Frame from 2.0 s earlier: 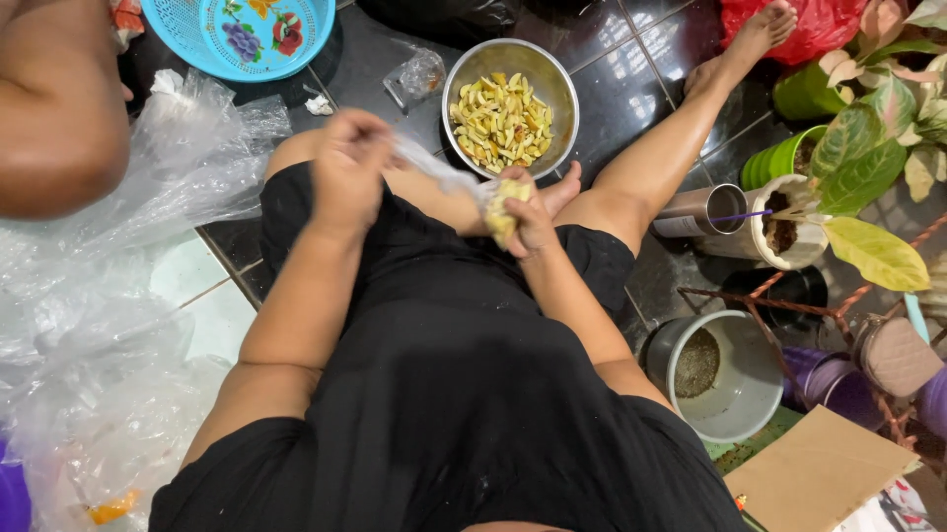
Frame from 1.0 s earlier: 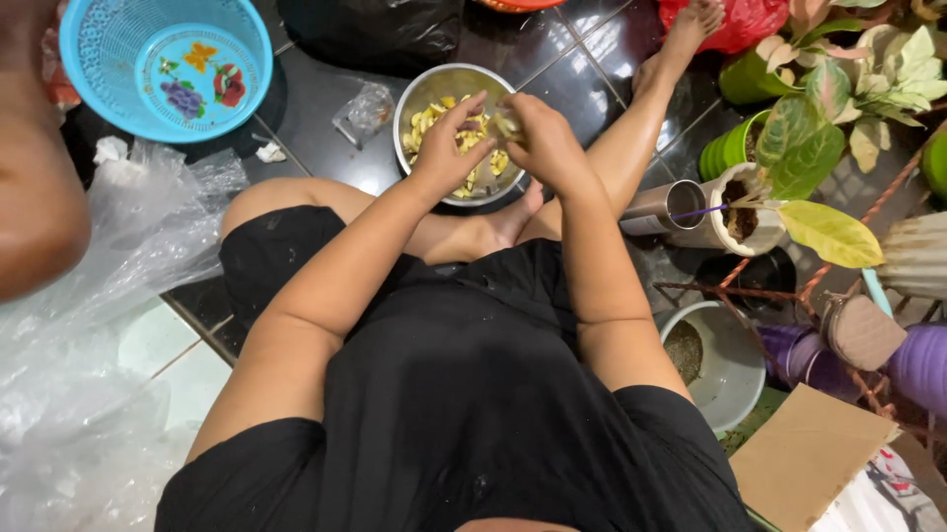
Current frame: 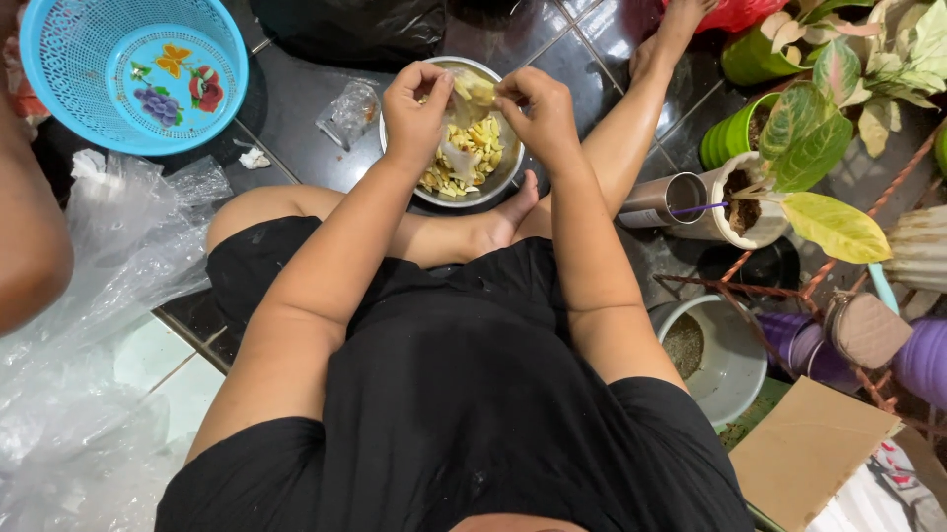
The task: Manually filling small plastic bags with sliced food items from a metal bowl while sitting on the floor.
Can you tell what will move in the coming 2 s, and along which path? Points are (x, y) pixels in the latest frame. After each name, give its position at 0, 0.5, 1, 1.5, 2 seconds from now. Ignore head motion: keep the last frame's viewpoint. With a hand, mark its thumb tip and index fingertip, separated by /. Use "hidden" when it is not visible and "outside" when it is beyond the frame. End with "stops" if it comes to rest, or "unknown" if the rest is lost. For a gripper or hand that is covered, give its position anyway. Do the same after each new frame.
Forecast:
small clear plastic bag of yellow slices: (469, 106) (469, 87) (460, 85) (283, 112) hidden
left hand: (448, 75)/(450, 86) (441, 58)/(441, 67) (439, 46)/(439, 57) (111, 147)/(114, 148) (27, 420)/(38, 406)
right hand: (497, 99)/(500, 96) (510, 61)/(512, 62) (504, 48)/(506, 55) (503, 151)/(517, 126) (397, 180)/(377, 173)

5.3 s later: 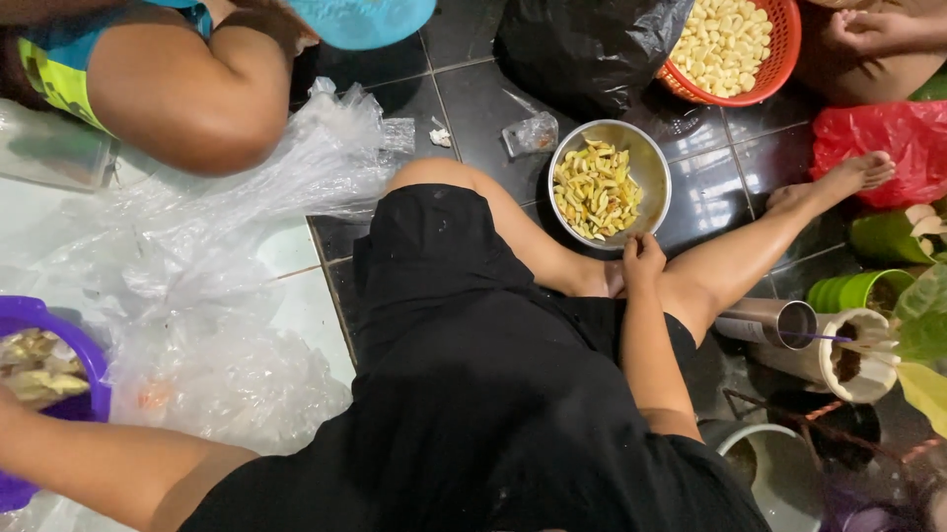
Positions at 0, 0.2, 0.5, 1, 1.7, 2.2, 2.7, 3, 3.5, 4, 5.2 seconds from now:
small clear plastic bag of yellow slices: hidden hidden (292, 199) (568, 252) (608, 239) (689, 211) (679, 175) (665, 156) (660, 166) (678, 155) (694, 129)
right hand: (633, 235)/(631, 233) (631, 233)/(629, 230) (597, 229)/(592, 224) (593, 262)/(570, 207) (611, 249)/(614, 221) (687, 225)/(708, 200) (680, 184)/(700, 144) (671, 168)/(675, 132) (684, 175)/(694, 164) (725, 153)/(727, 153) (727, 196)/(732, 188)

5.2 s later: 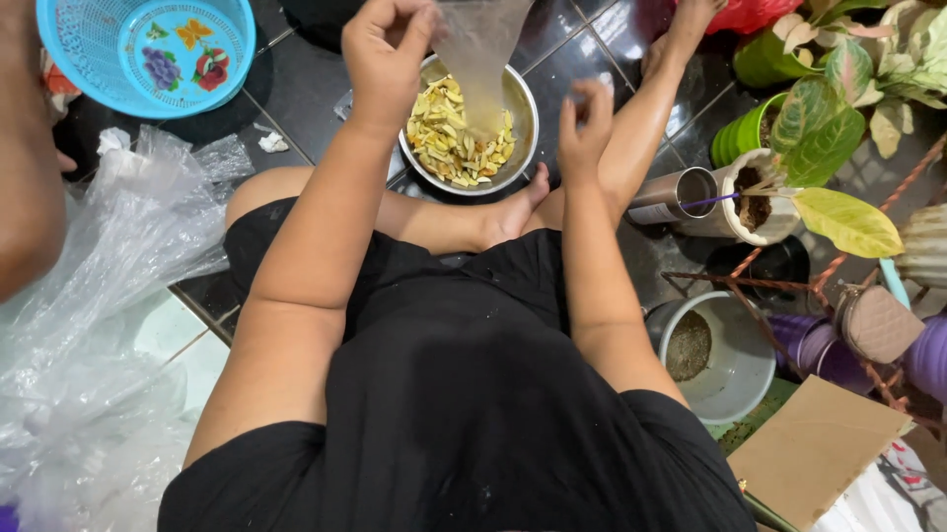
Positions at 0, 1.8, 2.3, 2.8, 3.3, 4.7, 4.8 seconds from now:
small clear plastic bag of yellow slices: hidden hidden hidden hidden outside (494, 149) (495, 150)
left hand: (431, 8)/(433, 17) (21, 521)/outside (15, 516)/outside unknown
right hand: (571, 99)/(572, 89) (548, 151)/(548, 151) (550, 162)/(551, 164) (542, 156)/(546, 155) (539, 148)/(537, 146) (512, 131)/(514, 138) (517, 131)/(517, 139)

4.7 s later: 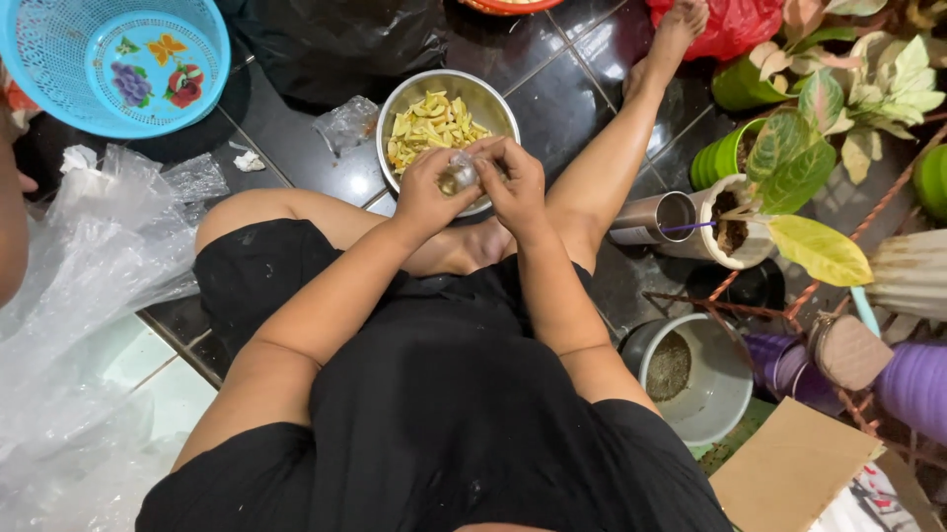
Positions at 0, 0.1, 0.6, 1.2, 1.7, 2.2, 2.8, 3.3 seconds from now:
small clear plastic bag of yellow slices: (459, 173) (460, 174) (484, 163) (465, 178) (413, 133) (421, 118) (440, 126) (465, 119)
left hand: (484, 188)/(466, 163) (485, 188)/(468, 171) (419, 149)/(421, 148) (418, 161)/(453, 167) (420, 135)/(400, 103) (430, 117)/(413, 78) (410, 94)/(413, 89) (424, 67)/(433, 70)
right hand: (476, 157)/(478, 163) (480, 158)/(481, 165) (535, 128)/(537, 136) (574, 145)/(573, 146) (458, 155)/(456, 128) (446, 104)/(447, 105) (468, 91)/(467, 95) (512, 72)/(508, 71)

